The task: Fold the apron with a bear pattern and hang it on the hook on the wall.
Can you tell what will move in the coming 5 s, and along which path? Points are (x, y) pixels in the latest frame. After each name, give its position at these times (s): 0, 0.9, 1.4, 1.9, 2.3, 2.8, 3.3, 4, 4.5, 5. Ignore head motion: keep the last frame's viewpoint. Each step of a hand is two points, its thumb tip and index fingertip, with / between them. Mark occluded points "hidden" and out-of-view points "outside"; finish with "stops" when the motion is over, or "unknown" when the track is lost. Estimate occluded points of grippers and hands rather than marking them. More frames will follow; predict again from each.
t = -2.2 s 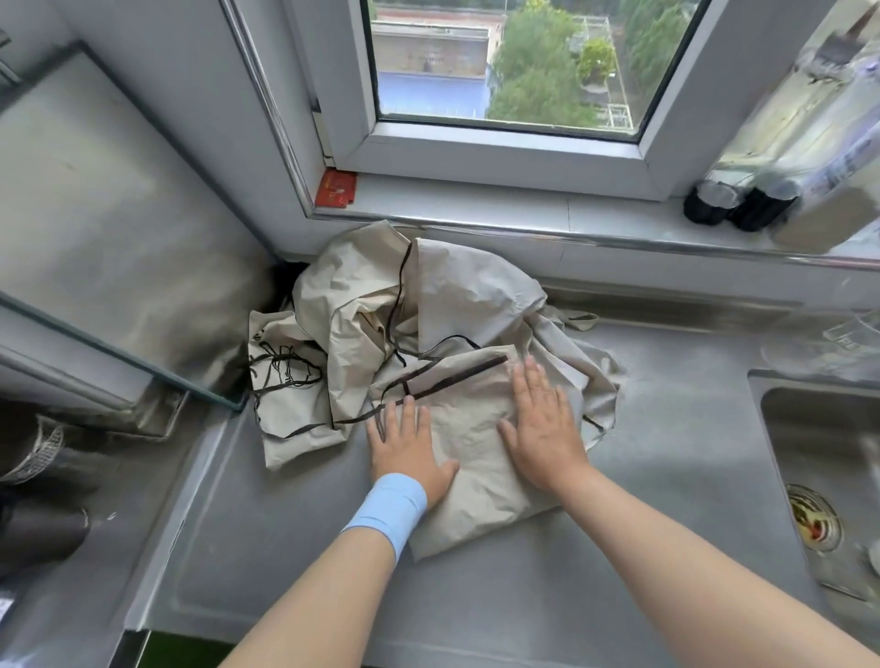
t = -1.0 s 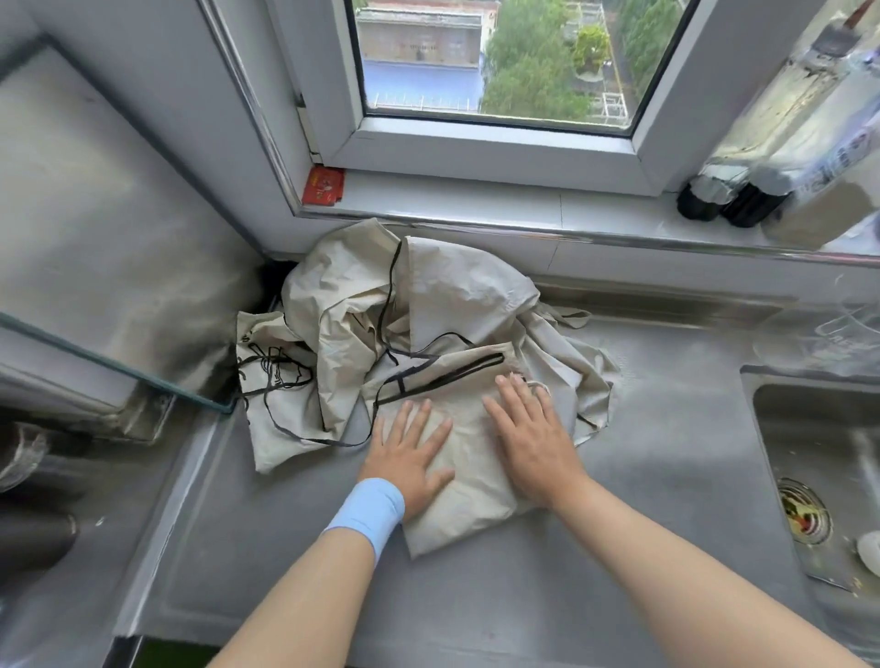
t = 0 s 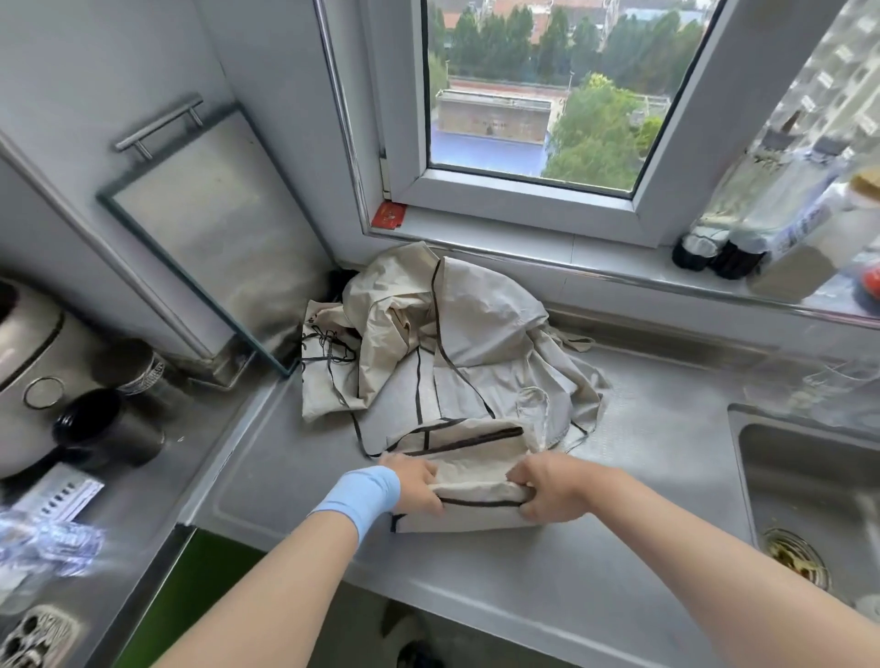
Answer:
beige apron with dark trim and straps: (467, 475) (476, 454) (466, 461) (459, 455) (458, 448) (458, 444) (460, 443) (455, 428) (462, 424) (462, 424)
left hand: (443, 511)/(432, 505) (471, 463)/(472, 445) (439, 472)/(436, 439) (437, 482)/(432, 477) (430, 478)/(419, 474) (426, 450)/(412, 461) (449, 475)/(439, 454) (419, 424)/(416, 417) (454, 443)/(456, 405) (432, 431)/(446, 431)
right hand: (529, 507)/(539, 498) (497, 427)/(511, 412) (493, 457)/(496, 420) (492, 511)/(478, 467) (489, 468)/(500, 462) (487, 443)/(501, 453) (492, 469)/(488, 460) (502, 424)/(495, 410) (494, 441)/(470, 410) (495, 418)/(478, 410)

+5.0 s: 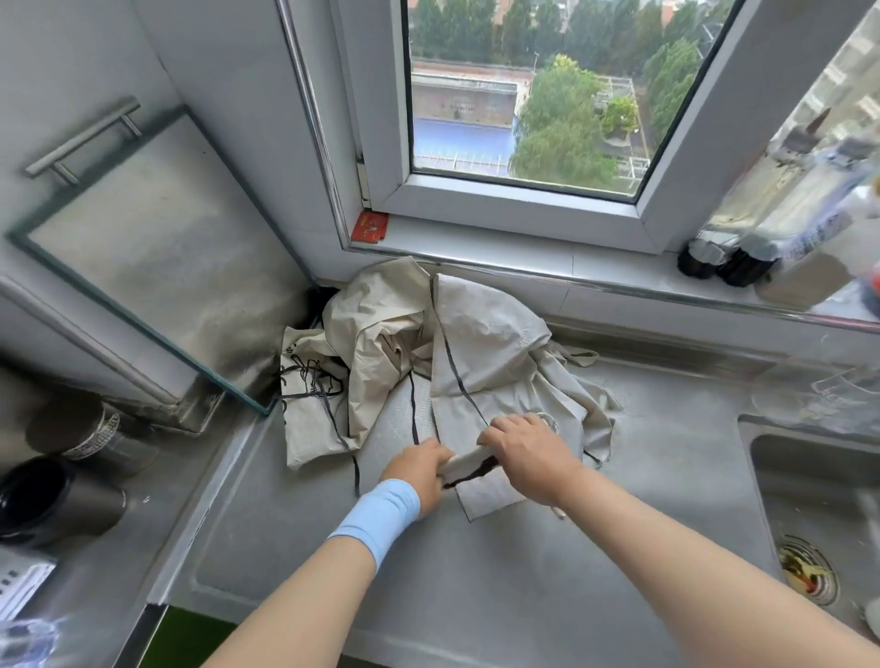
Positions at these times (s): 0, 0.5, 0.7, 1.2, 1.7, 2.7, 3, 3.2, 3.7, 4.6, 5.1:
beige apron with dark trim and straps: (467, 464) (479, 507) (464, 513) (410, 505) (350, 472) (393, 393) (407, 389) (424, 462) (402, 407) (402, 508) (380, 439)
left hand: (436, 475)/(450, 473) (456, 546)/(478, 522) (465, 547)/(479, 519) (444, 509)/(451, 464) (379, 494)/(403, 421) (421, 465)/(399, 353) (439, 453)/(422, 350) (487, 459)/(449, 422) (377, 360)/(408, 403) (421, 440)/(418, 471) (365, 373)/(390, 402)
right hand: (503, 456)/(484, 447) (522, 460)/(523, 444) (519, 442)/(490, 407) (468, 436)/(441, 396) (392, 422)/(362, 425) (390, 369)/(428, 416) (468, 392)/(461, 401) (424, 373)/(420, 382) (452, 359)/(428, 347) (446, 430)/(443, 444) (407, 449)/(426, 461)

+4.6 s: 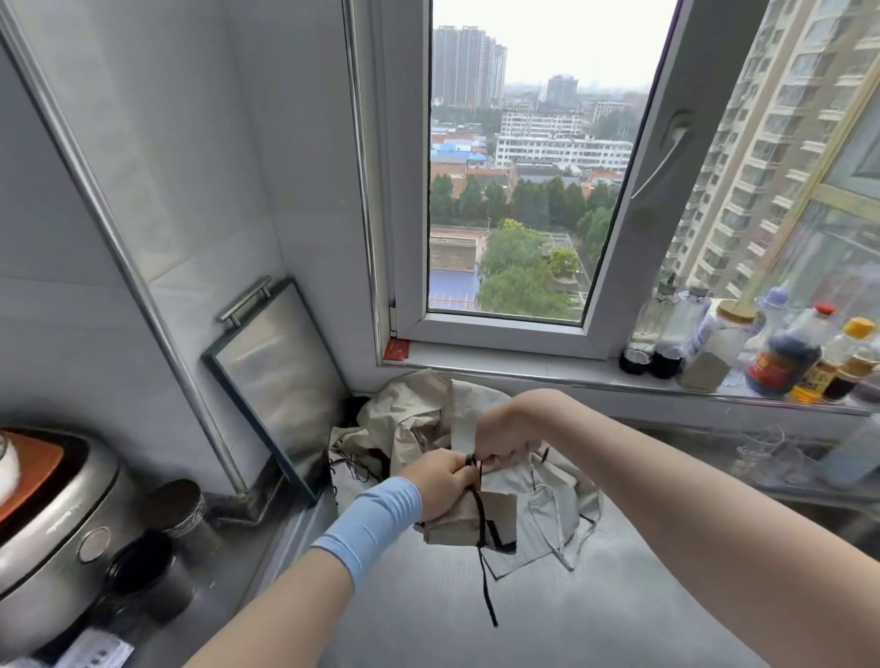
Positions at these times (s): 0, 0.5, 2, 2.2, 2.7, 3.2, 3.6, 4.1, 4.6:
beige apron with dark trim and straps: (467, 512) (442, 476) (504, 563) (507, 569) (503, 582) (502, 581) (503, 589) (507, 586) (505, 581)
left hand: (476, 465)/(474, 488) (427, 434)/(445, 454) (497, 531)/(498, 557) (497, 525)/(499, 554) (509, 556)/(495, 560) (500, 542)/(505, 550) (502, 544)/(499, 554) (500, 538)/(504, 545) (503, 561)/(511, 567)
right hand: (490, 459)/(492, 461) (465, 475)/(477, 486) (507, 542)/(507, 531) (517, 538)/(523, 539) (505, 547)/(504, 544) (511, 508)/(511, 512) (529, 530)/(549, 563) (523, 540)/(531, 550) (505, 536)/(507, 537)

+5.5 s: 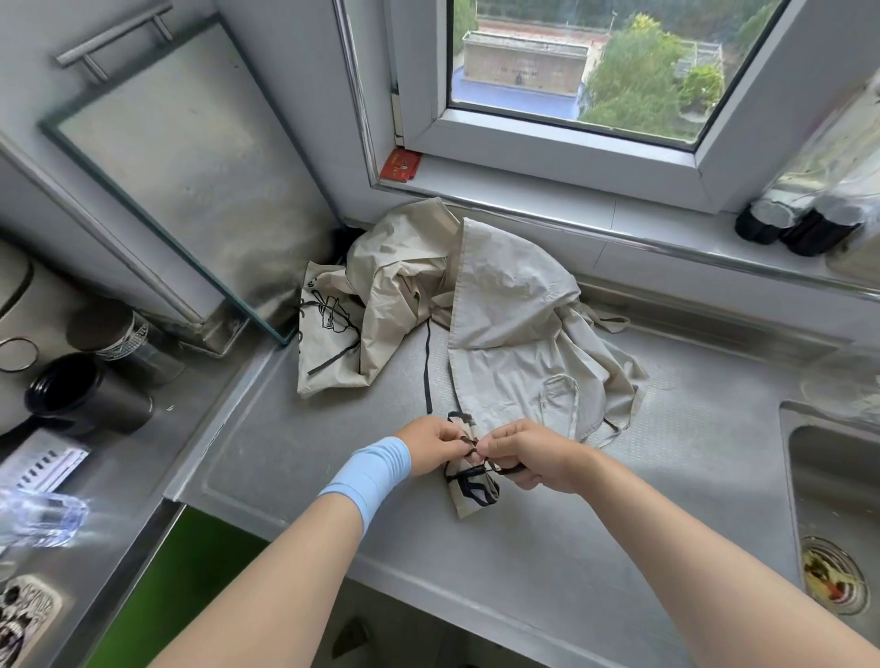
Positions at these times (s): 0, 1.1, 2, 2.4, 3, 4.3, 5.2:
beige apron with dark trim and straps: (470, 471) (466, 462) (467, 466) (467, 460) (480, 466) (489, 477) (483, 483)
left hand: (474, 452)/(472, 459) (442, 456)/(437, 478) (457, 478)/(442, 461) (445, 457)/(440, 476) (495, 440)/(495, 451) (514, 444)/(505, 445) (482, 445)/(479, 453)
right hand: (477, 450)/(475, 463) (494, 436)/(494, 445) (484, 454)/(496, 464) (486, 451)/(495, 461) (497, 456)/(505, 465) (526, 448)/(510, 455) (490, 462)/(497, 447)

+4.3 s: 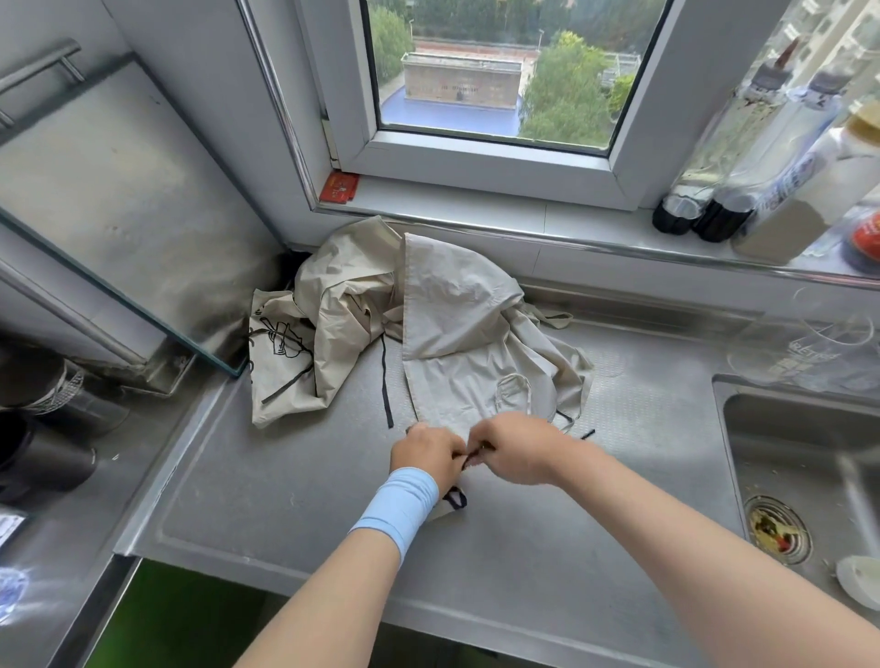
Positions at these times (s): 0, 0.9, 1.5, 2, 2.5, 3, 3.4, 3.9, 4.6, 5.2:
beige apron with dark trim and straps: (452, 482) (447, 488) (449, 486) (448, 465) (440, 455) (441, 448) (442, 449) (431, 427) (214, 27) hidden
left hand: (474, 446)/(466, 449) (442, 452)/(441, 459) (441, 440)/(447, 453) (408, 439)/(420, 445) (401, 440)/(412, 447) (401, 450)/(415, 450) (403, 445)/(420, 447) (439, 440)/(417, 417) (199, 37)/(232, 24) unknown
right hand: (484, 448)/(470, 457) (451, 467)/(457, 452) (448, 454)/(455, 456) (468, 444)/(476, 449) (465, 436)/(464, 449) (468, 442)/(471, 445) (469, 440)/(473, 448) (438, 427)/(440, 428) outside unknown

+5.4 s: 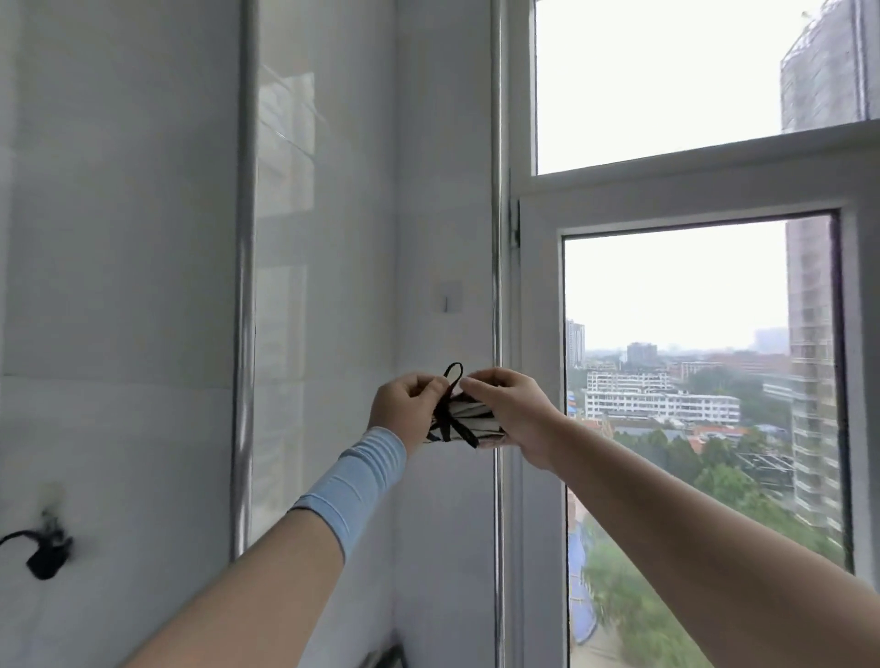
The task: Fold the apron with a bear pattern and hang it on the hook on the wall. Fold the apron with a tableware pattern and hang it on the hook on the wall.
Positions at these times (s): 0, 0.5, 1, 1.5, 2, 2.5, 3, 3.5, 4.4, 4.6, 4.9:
beige apron with dark trim and straps: (462, 417) (450, 346) (445, 329) (443, 351) (435, 360) (432, 360) (453, 385) hidden hidden hidden hidden
left hand: (442, 380)/(447, 389) (436, 314)/(435, 325) (430, 305)/(428, 320) (422, 340)/(431, 342) (423, 350)/(428, 345) (416, 360)/(408, 330) (493, 555)/(492, 556) outside outside outside outside
right hand: (461, 382)/(461, 386) (442, 311)/(441, 320) (458, 307)/(459, 317) (463, 323)/(468, 338) (446, 352)/(451, 348) (445, 360)/(452, 346) (515, 573)/(508, 577) outside outside outside outside

